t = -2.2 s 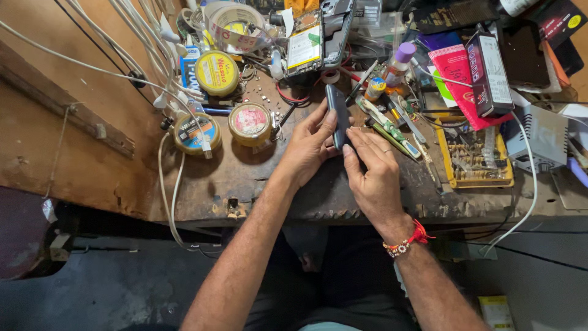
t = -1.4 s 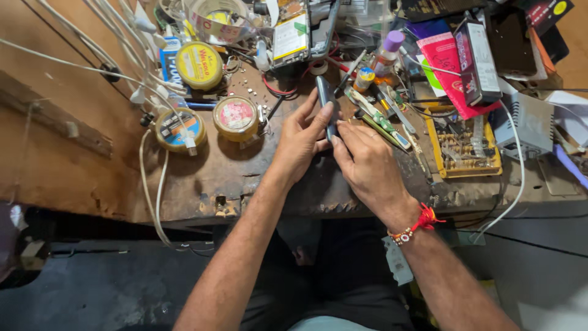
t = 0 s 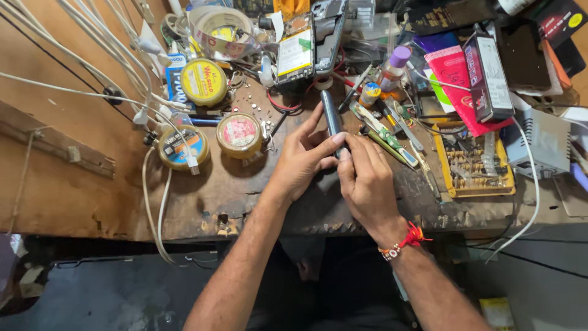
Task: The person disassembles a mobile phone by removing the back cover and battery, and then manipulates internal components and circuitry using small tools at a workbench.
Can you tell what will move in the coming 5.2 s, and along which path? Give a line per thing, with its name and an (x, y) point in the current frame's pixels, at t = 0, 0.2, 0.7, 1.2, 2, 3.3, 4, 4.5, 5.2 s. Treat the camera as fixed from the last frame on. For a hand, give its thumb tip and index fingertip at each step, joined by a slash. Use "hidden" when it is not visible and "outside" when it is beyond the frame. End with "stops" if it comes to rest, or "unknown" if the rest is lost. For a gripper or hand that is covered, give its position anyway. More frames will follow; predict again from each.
light blue phone body: (333, 122) (332, 123) (333, 123) (336, 193) (334, 131) (336, 128) (330, 128) (326, 126) (330, 138)
dark blue phone back cover: (336, 120) (336, 121) (338, 121) (342, 192) (338, 128) (341, 127) (337, 128) (333, 127) (338, 135)
left hand: (338, 138)/(326, 99) (337, 138)/(327, 101) (337, 136)/(329, 102) (341, 213)/(326, 170) (336, 141)/(322, 103) (342, 143)/(323, 96) (328, 128)/(322, 99) (319, 123)/(320, 102) (326, 135)/(318, 107)
right hand: (344, 153)/(345, 134) (336, 153)/(345, 132) (338, 150)/(347, 130) (345, 226)/(356, 199) (344, 157)/(347, 135) (350, 157)/(353, 135) (358, 150)/(357, 133) (350, 150)/(350, 131) (358, 160)/(354, 135)

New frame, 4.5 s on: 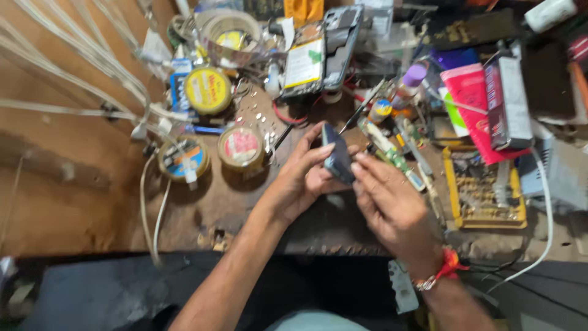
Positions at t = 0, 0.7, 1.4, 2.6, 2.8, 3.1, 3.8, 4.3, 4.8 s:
light blue phone body: (332, 154) (334, 166) (344, 168) (322, 161) (329, 167) (336, 171) (332, 178) (330, 178) (325, 181)
dark blue phone back cover: (339, 153) (343, 164) (363, 152) (399, 171) (437, 154) (427, 143) stops
olive-yellow screwdriver: (390, 165) (390, 165) (390, 165) (390, 165) (390, 165) (390, 165) (391, 164) (387, 155) (424, 149)
left hand: (325, 149)/(327, 123) (331, 164)/(325, 128) (337, 181)/(328, 129) (344, 174)/(321, 130) (343, 185)/(318, 151) (340, 189)/(321, 158) (341, 196)/(313, 159) (340, 196)/(311, 160) (318, 195)/(306, 169)
right hand: (355, 183)/(356, 165) (363, 192)/(360, 169) (379, 175)/(377, 156) (429, 193)/(428, 179) (459, 172)/(460, 162) (429, 159)/(457, 141) (391, 163)/(400, 160) (367, 154)/(374, 154) (409, 144)/(409, 135)

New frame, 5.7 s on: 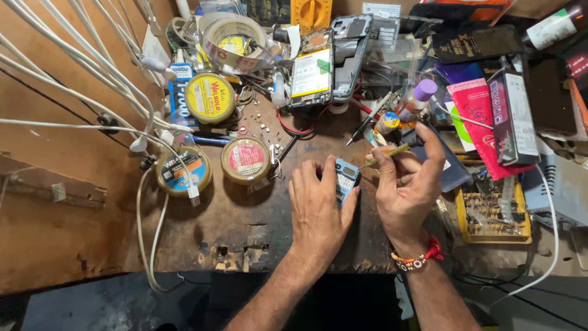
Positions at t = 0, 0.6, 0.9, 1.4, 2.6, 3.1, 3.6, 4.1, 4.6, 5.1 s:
light blue phone body: (345, 183) (344, 183) (344, 181) (341, 181) (331, 181) (327, 186) (327, 188) (330, 193) (341, 189) (328, 181)
olive-yellow screwdriver: (388, 154) (381, 151) (369, 134) (352, 136) (378, 197) stops
white and green toothbrush: (380, 143) (380, 143) (380, 143) (380, 143) (395, 159) (344, 163) (345, 195) (353, 174) (376, 169) (340, 203)
left hand: (355, 191)/(330, 156) (354, 190)/(329, 157) (355, 190)/(329, 159) (351, 194)/(330, 157) (330, 157)/(342, 143) (315, 158)/(337, 146) (290, 152)/(345, 144) (323, 156)/(351, 165) (336, 172)/(353, 153) (312, 160)/(329, 135)
right hand: (379, 153)/(418, 125) (375, 156)/(408, 127) (362, 141)/(396, 109) (343, 145)/(369, 113) (394, 162)/(404, 155) (340, 177)/(332, 149) (350, 196)/(333, 170) (356, 179)/(348, 151) (377, 182)/(373, 154) (340, 219)/(327, 189)

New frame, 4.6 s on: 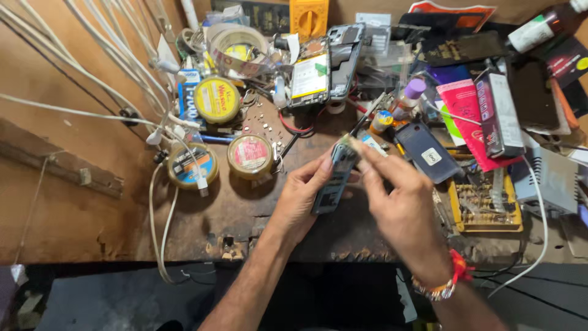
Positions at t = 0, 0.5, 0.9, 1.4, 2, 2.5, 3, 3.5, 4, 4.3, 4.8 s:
light blue phone body: (334, 178) (323, 172) (315, 168) (307, 166) (325, 171) (323, 169) (323, 169) (324, 169) (323, 172) (325, 174) (327, 177)
white and green toothbrush: (364, 155) (332, 190) (354, 206) (321, 208) (359, 200) (353, 199) (361, 191) (346, 190) (333, 180) (403, 177) (387, 175)
left hand: (328, 162)/(345, 146) (307, 152)/(322, 131) (295, 144)/(320, 135) (294, 143)/(311, 134) (305, 149)/(321, 130) (300, 151)/(312, 127) (305, 151)/(314, 127) (302, 152)/(315, 129) (304, 154)/(318, 135) (303, 154)/(317, 134) (306, 156)/(327, 149)
right hand: (364, 166)/(360, 142) (333, 204)/(321, 176) (358, 217)/(344, 189) (338, 218)/(308, 195) (355, 206)/(348, 182) (355, 211)/(341, 187) (366, 203)/(355, 180) (351, 195)/(343, 171) (337, 184)/(325, 163) (400, 175)/(402, 157) (378, 175)/(387, 160)

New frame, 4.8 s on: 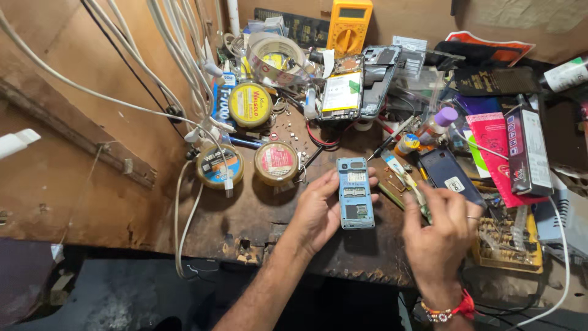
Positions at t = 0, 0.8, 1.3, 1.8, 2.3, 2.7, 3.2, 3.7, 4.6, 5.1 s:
right hand: (408, 198)/(420, 184) (400, 195)/(409, 189) stops

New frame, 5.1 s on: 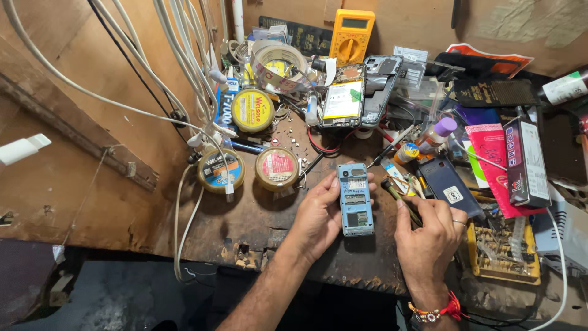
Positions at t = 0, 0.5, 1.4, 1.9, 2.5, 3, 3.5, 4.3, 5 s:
light blue phone body: (355, 200) (354, 200) (364, 192) (363, 193) (361, 192) (360, 191) (361, 189) (358, 184) (362, 189)
white and green toothbrush: (409, 207) (433, 225) stops
left hand: (338, 177)/(357, 168) (333, 173)/(347, 159) (372, 193)/(358, 153) (371, 195)/(358, 154) (367, 182)/(361, 153) (365, 180)/(358, 153) (364, 179)/(347, 155) (362, 185)/(346, 148) (367, 187)/(352, 152)
right hand: (401, 205)/(410, 199) (351, 239)/(357, 211) (375, 227)/(376, 208) (374, 226)/(373, 209) (371, 221)/(371, 211) (372, 214)/(368, 208) (373, 226)/(378, 198) (390, 218)/(387, 208) (379, 222)/(379, 205)

